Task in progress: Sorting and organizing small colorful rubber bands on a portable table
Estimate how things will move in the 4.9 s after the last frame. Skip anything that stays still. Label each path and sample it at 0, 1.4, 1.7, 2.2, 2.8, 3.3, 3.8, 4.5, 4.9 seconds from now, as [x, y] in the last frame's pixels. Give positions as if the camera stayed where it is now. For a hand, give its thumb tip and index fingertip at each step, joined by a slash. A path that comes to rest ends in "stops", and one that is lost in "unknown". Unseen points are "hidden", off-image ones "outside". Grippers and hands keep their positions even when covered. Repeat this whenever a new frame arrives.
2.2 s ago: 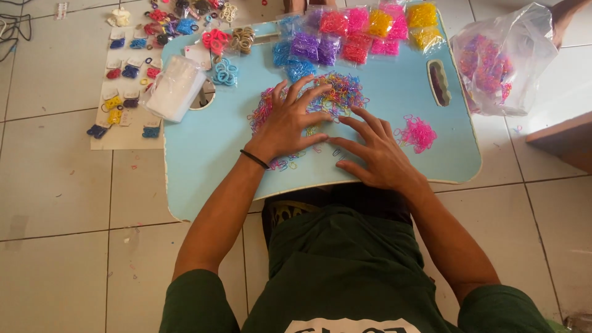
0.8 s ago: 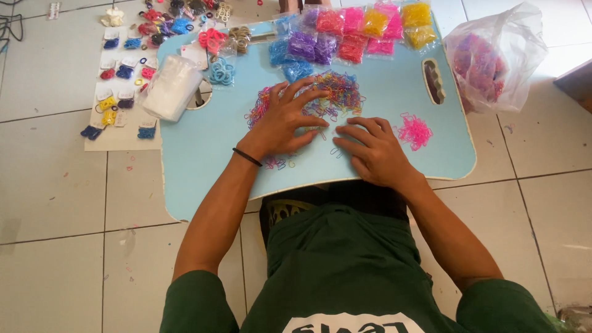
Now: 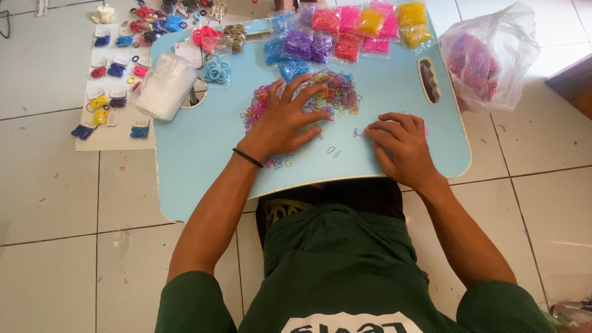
left hand: [317, 130]/[328, 119] [319, 125]/[330, 120] [317, 125]/[323, 124] [317, 132]/[324, 130] [312, 119]/[324, 106] [310, 114]/[321, 98] [309, 113]/[318, 97] [305, 109]/[311, 100] [304, 109]/[309, 103]
right hand: [375, 139]/[366, 133] [341, 143]/[338, 133] [339, 143]/[334, 128] [330, 148]/[331, 120] [366, 128]/[368, 104] [345, 133]/[344, 121] [350, 122]/[361, 81] [332, 142]/[329, 128] [347, 127]/[345, 124]

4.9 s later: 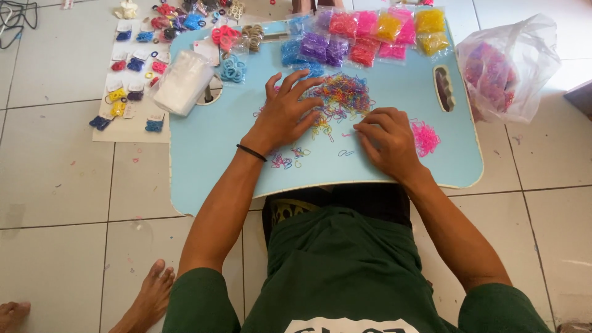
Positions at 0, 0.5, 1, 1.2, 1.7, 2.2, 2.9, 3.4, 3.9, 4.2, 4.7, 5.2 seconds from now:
left hand: [316, 112]/[322, 106] [311, 107]/[317, 104] [310, 106]/[315, 101] [309, 104]/[315, 101] [308, 106]/[313, 102] [317, 132]/[325, 98] [320, 119]/[329, 108] [318, 118]/[326, 106] [320, 118]/[328, 106] [339, 140]/[350, 129] [320, 110]/[327, 100] [316, 125]/[324, 129]
right hand: [359, 132]/[357, 128] [362, 138]/[353, 134] [318, 152]/[318, 133] [304, 172]/[299, 149] [307, 163]/[306, 144] [321, 161]/[317, 144] [359, 143]/[342, 138] [405, 128]/[397, 124] [367, 148]/[354, 139] [383, 147]/[367, 137] [377, 140]/[367, 133] [350, 124]/[337, 123]

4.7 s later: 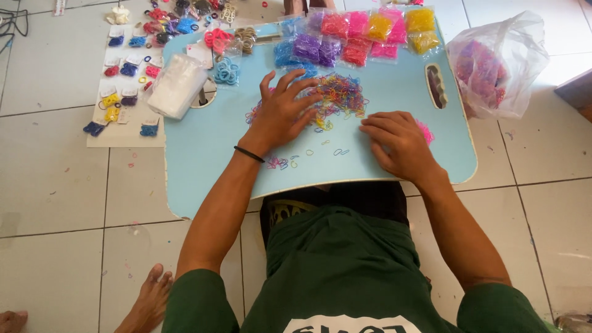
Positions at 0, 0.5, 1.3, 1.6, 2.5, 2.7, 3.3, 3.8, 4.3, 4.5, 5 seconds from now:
left hand: [314, 110]/[321, 100] [310, 126]/[319, 129] [294, 108]/[312, 100] [293, 104]/[313, 95] [282, 92]/[300, 86] [276, 90]/[295, 81] [292, 104]/[295, 104] [297, 111]/[296, 113] [301, 119]/[297, 117] [301, 116]/[298, 116] [306, 118]/[305, 116]
right hand: [371, 138]/[362, 132] [344, 123]/[332, 123] [336, 130]/[322, 121] [336, 150]/[322, 142] [319, 140]/[307, 132] [323, 126]/[312, 118] [313, 141]/[307, 120] [316, 136]/[316, 117] [307, 145]/[308, 120] [317, 135]/[326, 130] [320, 136]/[321, 132]

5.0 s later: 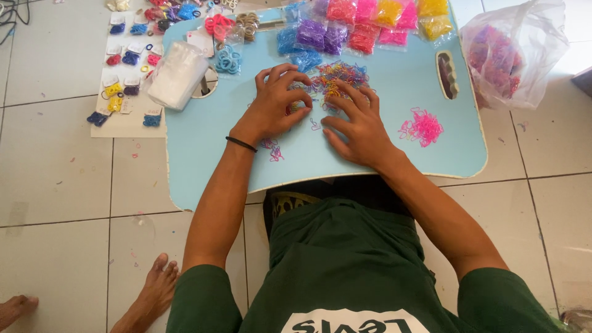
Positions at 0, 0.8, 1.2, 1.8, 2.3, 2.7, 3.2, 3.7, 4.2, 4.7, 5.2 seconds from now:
left hand: [309, 109]/[308, 107] [302, 106]/[303, 98] [306, 108]/[306, 99] [304, 102]/[306, 96] [304, 99]/[306, 95] [304, 98]/[307, 95] [302, 97]/[304, 95] [304, 98]/[306, 93] [304, 95]/[306, 91] [308, 100]/[313, 94] [310, 100]/[316, 92]
right hand: [324, 128]/[325, 123] [315, 138]/[324, 132] [317, 134]/[320, 119] [405, 127]/[411, 131] [414, 132]/[432, 102] [405, 141]/[405, 143] [364, 141]/[368, 126] [341, 138]/[342, 121] [324, 123]/[324, 96] [343, 103]/[344, 92] [342, 102]/[339, 81]

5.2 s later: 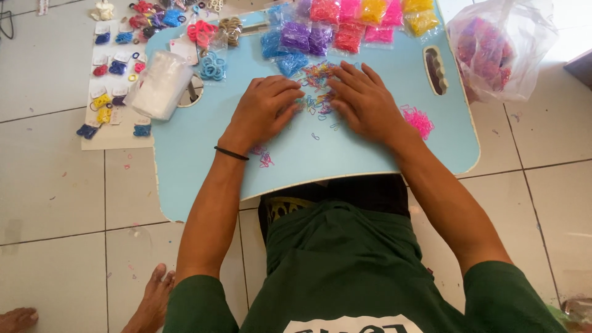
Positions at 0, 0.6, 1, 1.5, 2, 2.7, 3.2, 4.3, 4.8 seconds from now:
pile of multicolored rubber bands: [327, 89] [327, 88] [328, 91] [326, 89] [326, 90] [329, 90] [327, 91] [330, 92] [340, 86]
left hand: [298, 103]/[303, 96] [296, 106]/[302, 98] [292, 99]/[295, 82] [288, 94]/[293, 80] [287, 93]/[297, 86] [290, 105]/[290, 100] [286, 104]/[287, 102] [258, 79]/[272, 75] [250, 76]/[267, 70]
right hand: [330, 104]/[326, 83] [324, 97]/[320, 76] [328, 88]/[326, 78] [314, 105]/[315, 88] [326, 94]/[326, 85] [305, 116]/[306, 96] [305, 124]/[297, 107] [301, 118]/[308, 103] [297, 138]/[291, 118]

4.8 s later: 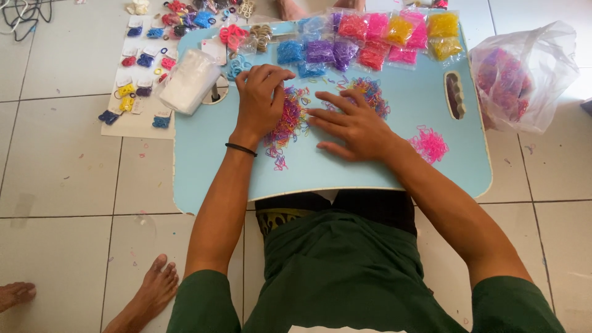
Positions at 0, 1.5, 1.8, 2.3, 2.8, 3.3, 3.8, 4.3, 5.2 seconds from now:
left hand: [277, 81]/[294, 77] [297, 101]/[299, 101] [301, 103]/[301, 102] [300, 100]/[302, 98] [303, 101]/[304, 97] [305, 101]/[307, 96] [304, 101]/[308, 95] [293, 88]/[302, 85] [286, 90]/[301, 90]
right hand: [316, 145]/[311, 125] [318, 138]/[315, 119] [311, 139]/[303, 111] [324, 136]/[320, 129] [375, 162]/[368, 143] [383, 153]/[381, 145] [345, 113]/[335, 105] [336, 84]/[323, 79] [315, 115]/[306, 101]

